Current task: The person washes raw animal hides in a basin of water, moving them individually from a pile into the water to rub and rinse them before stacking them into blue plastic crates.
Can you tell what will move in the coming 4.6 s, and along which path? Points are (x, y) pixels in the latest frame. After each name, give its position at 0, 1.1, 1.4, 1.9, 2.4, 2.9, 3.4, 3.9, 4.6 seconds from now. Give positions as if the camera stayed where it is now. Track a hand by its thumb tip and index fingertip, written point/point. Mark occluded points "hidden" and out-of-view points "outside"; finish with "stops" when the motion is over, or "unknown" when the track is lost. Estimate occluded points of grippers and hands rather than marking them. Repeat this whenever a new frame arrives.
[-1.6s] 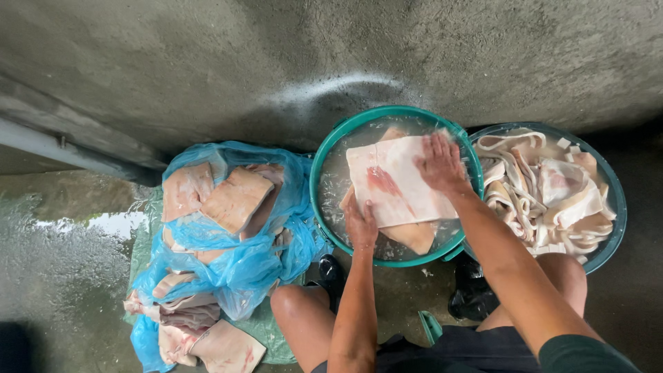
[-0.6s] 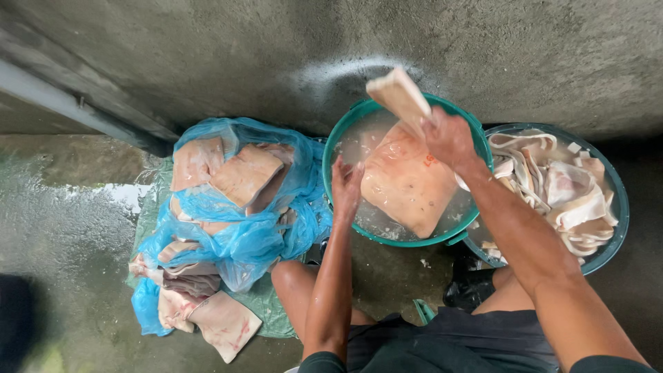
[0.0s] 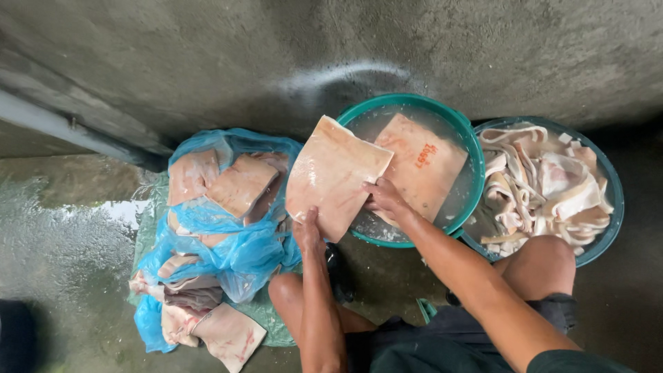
plain pale hide slab: (335, 176) (369, 169) (368, 174) (364, 172) (351, 173) stops
red-stamped hide slab with dark spots: (420, 168) (443, 173) (447, 176) (464, 138) (456, 148) (431, 160) (434, 173) (442, 169) (437, 168)
left hand: (314, 208)/(304, 201) (364, 208)/(347, 185) (363, 210)/(345, 187) (366, 207)/(346, 185) (374, 201)/(356, 188) (389, 208)/(368, 197) (388, 213)/(388, 225) (391, 214)/(393, 222) (376, 205)/(390, 219)
right hand: (364, 185)/(361, 182) (450, 159)/(454, 160) (439, 166)/(447, 159) (469, 121)/(471, 112) (459, 149)/(457, 146) (441, 171)/(452, 154) (418, 171)/(430, 155) (381, 195)/(376, 176) (419, 180)/(428, 161)

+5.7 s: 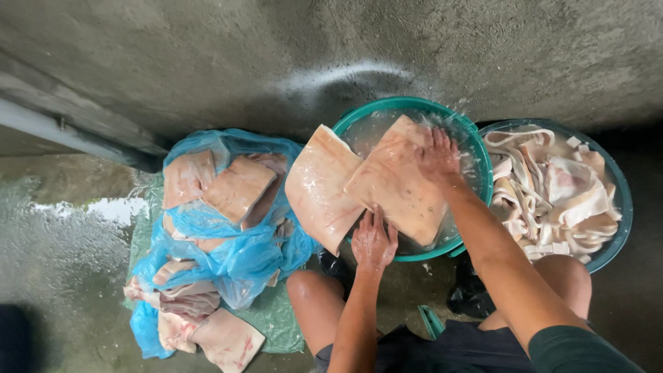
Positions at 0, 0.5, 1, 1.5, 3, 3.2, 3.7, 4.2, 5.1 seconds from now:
red-stamped hide slab with dark spots: (402, 180) (404, 176) (415, 165) (408, 162) (416, 174) (413, 171) (414, 175) (409, 172) (415, 146)
left hand: (392, 223)/(375, 204) (390, 218)/(375, 204) (392, 216)/(368, 198) (389, 220)/(371, 195) (389, 213)/(382, 195) (388, 210)/(381, 192) (382, 207)/(376, 191) (379, 205)/(371, 190) (301, 206)/(312, 198)
right hand: (414, 150)/(420, 131) (402, 144)/(424, 120) (422, 135)/(425, 123) (400, 217)/(383, 191) (379, 179)/(378, 147) (387, 151)/(401, 120) (386, 206)/(385, 171) (410, 185)/(421, 150) (419, 184)/(420, 165)

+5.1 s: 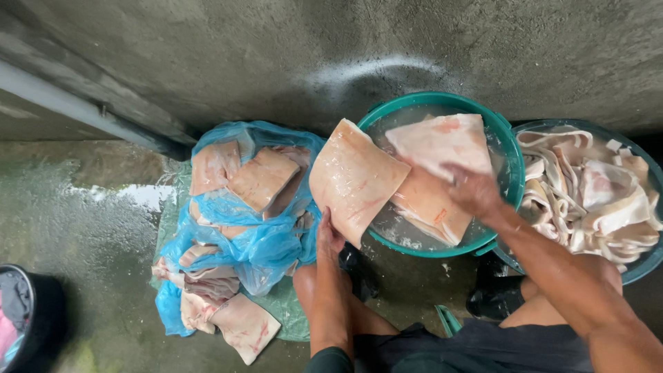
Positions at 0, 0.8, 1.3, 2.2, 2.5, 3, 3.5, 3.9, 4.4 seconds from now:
red-stamped hide slab with dark spots: (443, 148) (358, 190) (351, 185) (350, 190) (353, 190) (354, 193) (359, 188) (367, 188) (363, 194)
red-stamped rectangular hide slab: (427, 197) (427, 197) (458, 163) (461, 174) (453, 181) (455, 189) (455, 184) (452, 183) (475, 160)
left hand: (325, 204)/(335, 197) (312, 214)/(320, 202) (316, 214)/(321, 207) (322, 217)/(317, 208) (332, 222)/(323, 212) (337, 222)/(316, 210) (346, 218)/(324, 205) (353, 214)/(331, 200) (341, 218)/(330, 204)
right hand: (446, 186)/(447, 167) (383, 142)/(384, 129) (443, 174)/(446, 147) (445, 170)/(479, 142) (449, 172)/(477, 150) (451, 169)/(462, 162) (451, 181)/(447, 175) (440, 189)/(437, 186) (491, 158)/(488, 149)

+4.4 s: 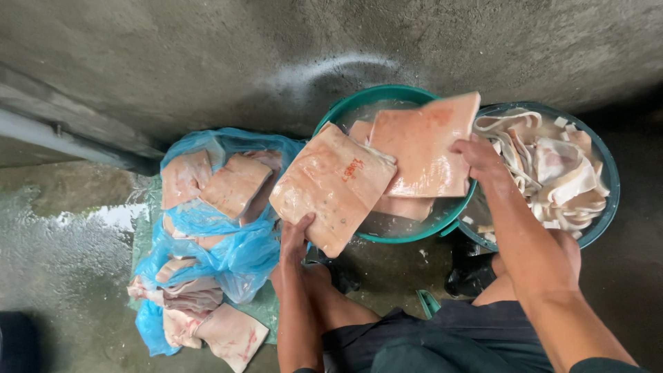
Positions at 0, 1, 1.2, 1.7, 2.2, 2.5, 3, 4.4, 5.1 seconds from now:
red-stamped hide slab with dark spots: (333, 189) (328, 204) (333, 202) (339, 196) (366, 183) (367, 184) (376, 181) (358, 156) (391, 127)
red-stamped rectangular hide slab: (425, 147) (390, 151) (396, 155) (404, 152) (431, 153) stops
left hand: (312, 214)/(301, 201) (408, 187)/(398, 167) (398, 207)/(404, 178) (322, 214)/(290, 214) (355, 194)/(324, 177) (351, 193)/(325, 181) (346, 177)/(327, 179) (337, 130)/(327, 124) (365, 86)/(364, 77)
right hand: (450, 145)/(447, 136) (402, 167)/(397, 150) (413, 152)/(418, 135) (386, 148)/(392, 133) (391, 172)/(397, 149) (397, 175)/(403, 160) (381, 165)/(388, 147) (401, 130)/(417, 120) (440, 126)/(417, 124)

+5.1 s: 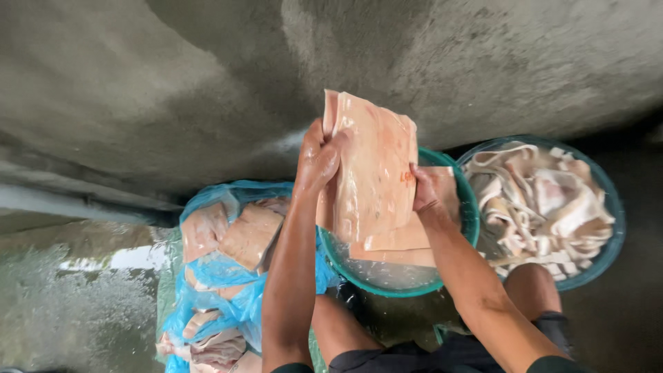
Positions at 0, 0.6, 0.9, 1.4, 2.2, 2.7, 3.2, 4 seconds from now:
red-stamped hide slab with dark spots: (370, 168) (479, 185) (586, 221) outside outside outside outside outside
left hand: (344, 136)/(343, 130) (444, 142)/(438, 142) (560, 160)/(555, 155) outside outside outside outside outside
right hand: (412, 164)/(393, 164) (536, 198)/(534, 194) (661, 260)/(662, 247) outside outside outside outside outside

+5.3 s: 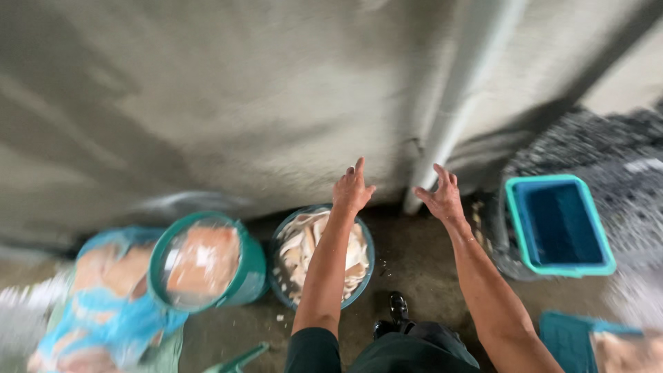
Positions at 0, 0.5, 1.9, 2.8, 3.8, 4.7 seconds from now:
red-stamped rectangular hide slab: (204, 260) (204, 260) (217, 246) (219, 243) (222, 244) (218, 248)
pinkish hide slab with edge stamp: hidden (185, 289) (185, 289) (169, 252) hidden hidden
left hand: (373, 188)/(360, 157) (256, 238)/(225, 218) (200, 236)/(180, 219) (193, 266)/(170, 260) (186, 262)/(184, 260) (195, 267)/(194, 268)
right hand: (414, 191)/(438, 164) (288, 207)/(295, 175) (216, 234)/(217, 207) (205, 281)/(217, 244) (215, 268)/(219, 249) (203, 263)/(197, 250)

